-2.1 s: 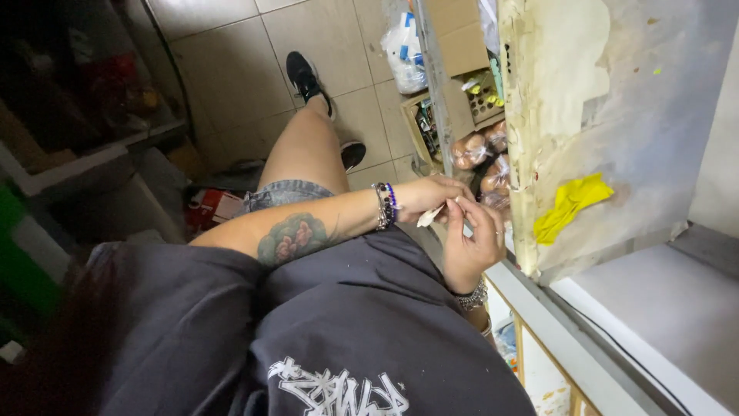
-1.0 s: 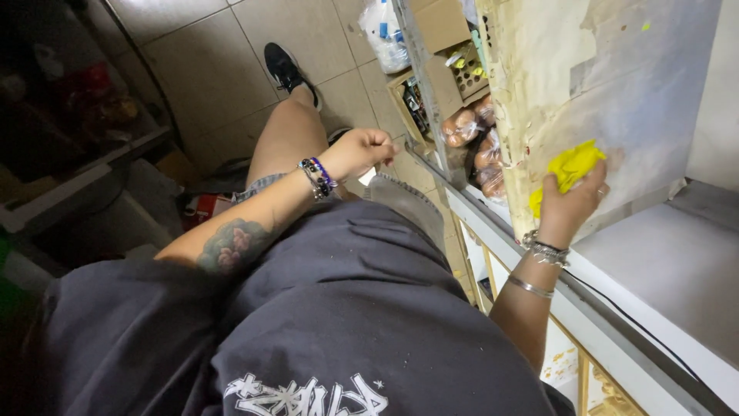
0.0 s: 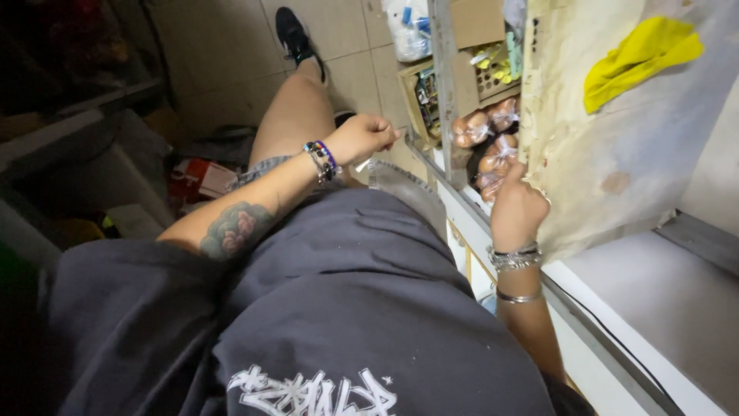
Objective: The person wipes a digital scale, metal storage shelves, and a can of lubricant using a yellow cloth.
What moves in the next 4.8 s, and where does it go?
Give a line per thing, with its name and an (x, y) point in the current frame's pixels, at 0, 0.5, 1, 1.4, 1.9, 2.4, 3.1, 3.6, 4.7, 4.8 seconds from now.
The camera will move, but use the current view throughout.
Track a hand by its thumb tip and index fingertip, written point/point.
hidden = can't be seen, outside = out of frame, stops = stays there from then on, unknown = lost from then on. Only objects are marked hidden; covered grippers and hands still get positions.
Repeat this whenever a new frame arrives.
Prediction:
yellow cloth: (641, 58) (641, 58) (641, 58) (641, 58) (641, 58) (641, 58) (639, 33) (640, 30) (513, 183) (505, 202)
small whitish paper scrap: (363, 165) (389, 158) (505, 150) (522, 148) (423, 191) (368, 215) hidden hidden hidden hidden
left hand: (397, 135)/(388, 150) (432, 131)/(441, 140) (602, 74)/(556, 109) (564, 161)/(559, 174) (535, 236)/(514, 236) (485, 203)/(492, 188) (608, 41)/(652, 17) (605, 42)/(651, 12) (493, 173)/(516, 187) (473, 204)/(511, 209)
right hand: (514, 182)/(518, 176) (462, 188)/(468, 172) (496, 156)/(520, 141) (524, 149)/(538, 149) (463, 204)/(487, 204) (362, 215)/(363, 221) (225, 226)/(231, 229) (215, 209)/(209, 215) (491, 224)/(503, 213) (507, 220)/(521, 207)

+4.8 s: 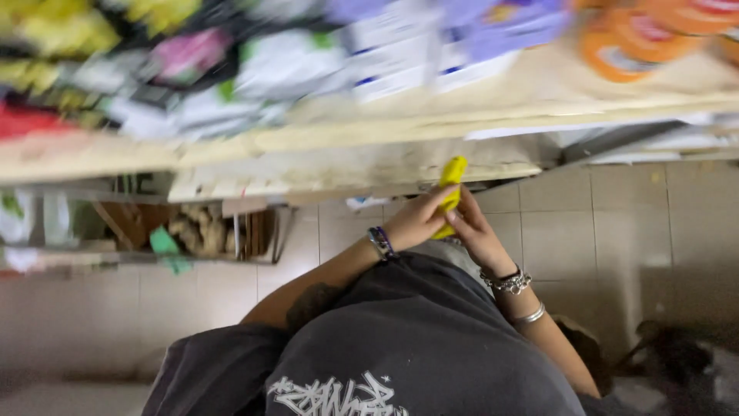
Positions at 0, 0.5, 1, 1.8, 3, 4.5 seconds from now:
yellow cloth: (450, 191) (423, 231) (493, 109) (299, 148) (447, 33) (218, 149)
left hand: (450, 215)/(460, 184) (404, 214)/(396, 211) (364, 268)/(351, 253) (332, 315)/(328, 304) (304, 291)/(308, 291) (303, 292)/(314, 302)
right hand: (448, 208)/(455, 180) (402, 218)/(397, 214) (494, 108)/(497, 102) (319, 163)/(311, 162) (442, 31)/(439, 27) (237, 164)/(214, 167)

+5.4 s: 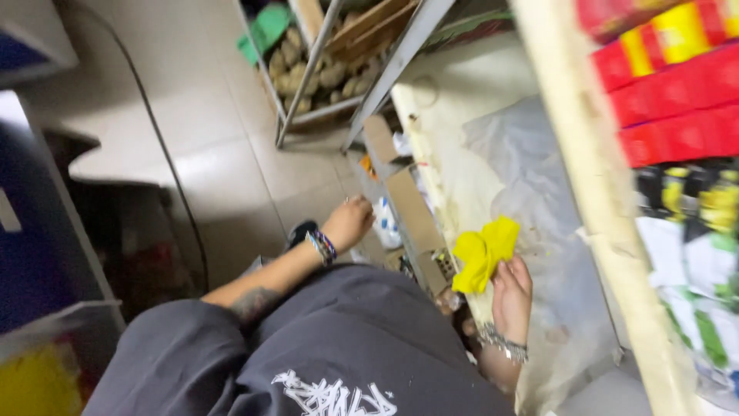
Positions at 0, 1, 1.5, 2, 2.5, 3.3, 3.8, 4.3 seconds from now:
yellow cloth: (484, 251) (476, 291) (484, 294) (477, 287) (470, 269) (453, 265) (443, 308) (456, 253)
blue WD-40 can with red cap: hidden outside outside outside (440, 190) (477, 268) (496, 307) (464, 267)
left hand: (369, 219)/(369, 218) (447, 137)/(464, 80) outside outside (418, 217)/(413, 168) (445, 294)/(448, 244) (436, 277)/(450, 216) (459, 269)/(461, 217)
right hand: (500, 264)/(501, 253) (449, 306)/(479, 290) (461, 314)/(490, 311) (463, 298)/(481, 303) (465, 275)/(470, 276) (419, 284)/(434, 240) (457, 329)/(439, 248) (410, 276)/(431, 244)

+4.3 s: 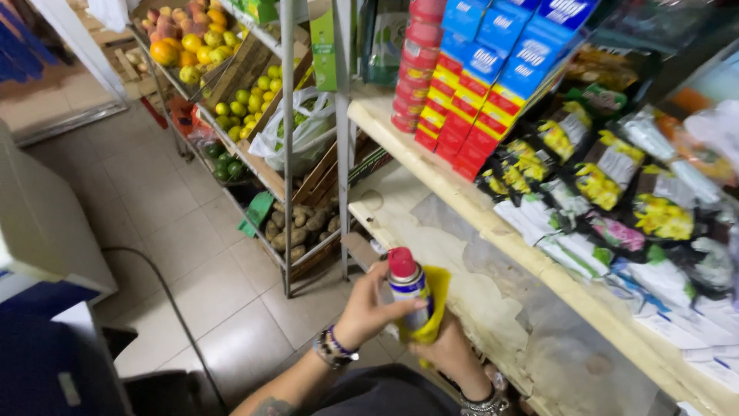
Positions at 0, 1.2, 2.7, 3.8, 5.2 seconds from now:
yellow cloth: (432, 303) (477, 298) (441, 268) (446, 286) (479, 297)
blue WD-40 can with red cap: (409, 294) (430, 317) (401, 297) (412, 325) (413, 311)
left hand: (422, 305)/(413, 267) (440, 330)/(437, 271) (381, 315)/(368, 300) (405, 327)/(419, 316) (425, 345)/(408, 299)
right hand: (402, 338)/(410, 304) (447, 339)/(443, 302) (448, 298)/(455, 261) (469, 337)/(462, 291) (455, 318)/(479, 297)

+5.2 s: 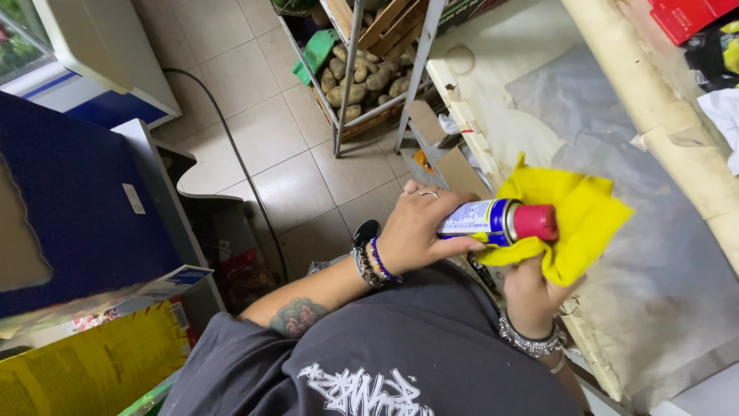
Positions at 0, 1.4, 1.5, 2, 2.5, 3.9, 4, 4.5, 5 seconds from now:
yellow cloth: (568, 217) (568, 277) (573, 279) (581, 275) (593, 276) (587, 279) (590, 273) (611, 272) (584, 285)
blue WD-40 can with red cap: (491, 222) (485, 252) (488, 245) (502, 254) (480, 271) (511, 266) (513, 260) (504, 253) (514, 261)
left hand: (484, 255)/(477, 200) (470, 279)/(481, 225) (475, 277)/(479, 218) (490, 278)/(492, 238) (500, 243)/(501, 287) (492, 303)/(539, 239) (495, 298)/(539, 234) (498, 284)/(529, 229) (501, 271)/(531, 241)
right hand: (526, 233)/(569, 217) (590, 286)/(591, 265) (547, 271)/(578, 277) (542, 287)/(605, 302) (548, 282)/(566, 250) (595, 267)/(573, 231) (588, 269)/(567, 232) (559, 268)/(552, 234) (582, 285)/(597, 261)

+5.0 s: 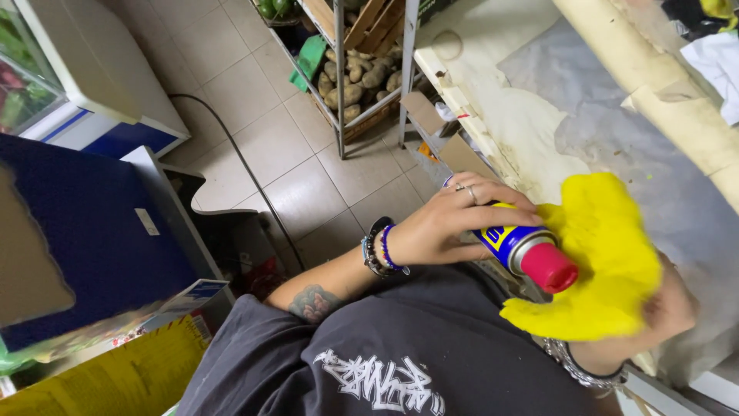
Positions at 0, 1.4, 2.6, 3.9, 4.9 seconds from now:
yellow cloth: (598, 260) (581, 251) (577, 233) (617, 226) (599, 239)
blue WD-40 can with red cap: (517, 243) (524, 249) (510, 246) (501, 237) (517, 247)
left hand: (506, 254)/(532, 221) (519, 273)/(536, 212) (500, 273)/(524, 218) (488, 249)/(506, 206) (504, 263)/(537, 217)
right hand: (595, 261)/(609, 234) (590, 264)/(618, 252) (636, 251)/(626, 241) (580, 262)/(597, 257) (549, 274)/(580, 273)

